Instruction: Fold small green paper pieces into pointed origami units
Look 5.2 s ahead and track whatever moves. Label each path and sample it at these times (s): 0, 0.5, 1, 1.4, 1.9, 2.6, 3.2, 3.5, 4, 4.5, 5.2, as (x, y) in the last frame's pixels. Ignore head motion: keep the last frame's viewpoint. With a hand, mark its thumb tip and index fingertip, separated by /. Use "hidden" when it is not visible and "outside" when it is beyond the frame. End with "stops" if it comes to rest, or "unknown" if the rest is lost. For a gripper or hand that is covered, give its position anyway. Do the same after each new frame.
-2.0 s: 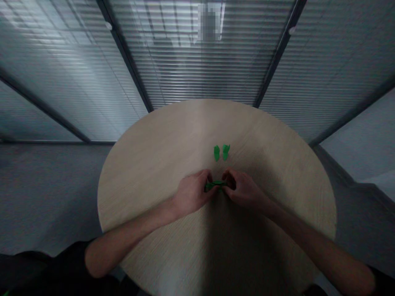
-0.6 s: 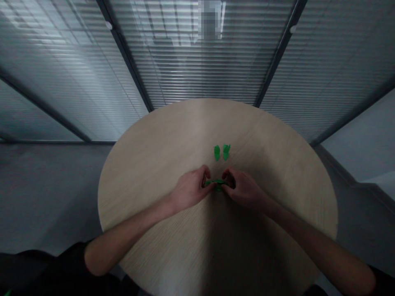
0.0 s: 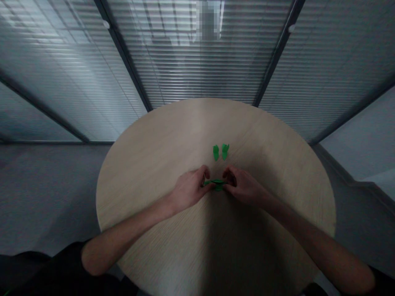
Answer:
left hand: (213, 184)/(207, 180) (213, 184)/(209, 181) (213, 187)/(213, 180) (210, 188)/(212, 183) (210, 192)/(215, 186) (216, 195)/(217, 196) (216, 195)/(217, 194) (217, 192)/(214, 194) (216, 188)/(212, 193) stops
right hand: (226, 187)/(224, 181) (225, 178)/(222, 178) (224, 186)/(222, 183) (221, 186)/(220, 177) (223, 187)/(220, 190) (222, 194)/(218, 195) (222, 193)/(220, 194) (223, 192)/(222, 193) (222, 189)/(224, 192) (222, 189)/(226, 192) (223, 189)/(227, 193)

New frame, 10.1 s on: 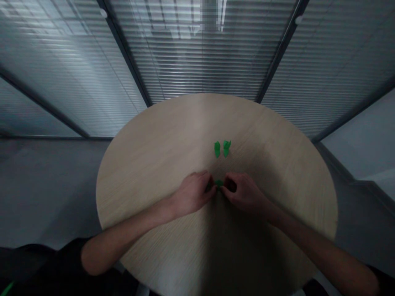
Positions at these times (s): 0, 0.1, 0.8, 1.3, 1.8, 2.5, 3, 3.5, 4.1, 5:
left hand: (215, 187)/(210, 189) (214, 187)/(210, 187) (214, 187)/(210, 184) (214, 187)/(210, 184) (212, 181)/(211, 184) (215, 189)/(213, 189) (215, 189)/(213, 187) (216, 190)/(212, 191) (216, 191)/(212, 190) (207, 177)/(209, 179)
right hand: (222, 187)/(228, 190) (222, 187)/(227, 188) (226, 189)/(226, 184) (222, 186)/(224, 183) (222, 188)/(224, 184) (225, 181)/(224, 185) (227, 192)/(226, 193) (225, 193)/(228, 195) (224, 191)/(221, 183) (222, 188)/(221, 184)

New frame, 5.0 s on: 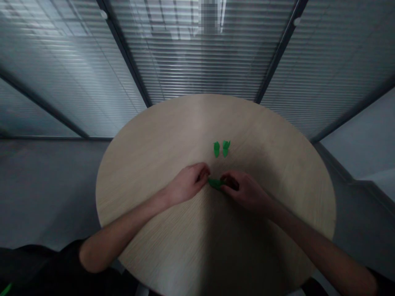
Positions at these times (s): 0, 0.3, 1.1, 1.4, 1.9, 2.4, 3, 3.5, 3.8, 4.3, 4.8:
left hand: (207, 176)/(208, 178) (206, 179)/(206, 180) (214, 188)/(216, 181) (214, 187)/(215, 180) (215, 187)/(214, 189) (213, 187)/(213, 189) (211, 185)/(208, 188) (210, 185)/(206, 188) (210, 187)/(207, 188) (210, 186)/(208, 188) (212, 181)/(209, 185)

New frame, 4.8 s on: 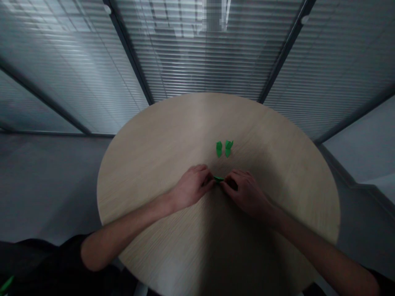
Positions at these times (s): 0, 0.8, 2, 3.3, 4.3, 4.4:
left hand: (214, 182)/(211, 185) (214, 181)/(211, 184) (213, 182)/(210, 183) (214, 181)/(211, 180) (217, 185)/(217, 179) (217, 184)/(217, 174)

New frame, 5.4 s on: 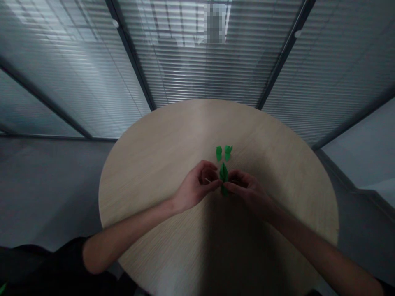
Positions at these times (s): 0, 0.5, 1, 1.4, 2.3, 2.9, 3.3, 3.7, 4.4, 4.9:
left hand: (223, 182)/(218, 172) (223, 180)/(217, 177) (225, 182)/(219, 184) (224, 181)/(217, 184) (223, 180)/(223, 177) (223, 181)/(223, 180) (223, 180)/(221, 180) (224, 182)/(223, 183) (224, 185)/(222, 186) (224, 185)/(222, 186)
right hand: (223, 184)/(224, 182) (223, 183)/(223, 180) (226, 183)/(219, 187) (225, 183)/(222, 185) (229, 184)/(225, 182) (230, 186)/(225, 184) (231, 189)/(222, 185) (228, 186)/(226, 188) (226, 187)/(225, 190) (226, 186)/(225, 191)

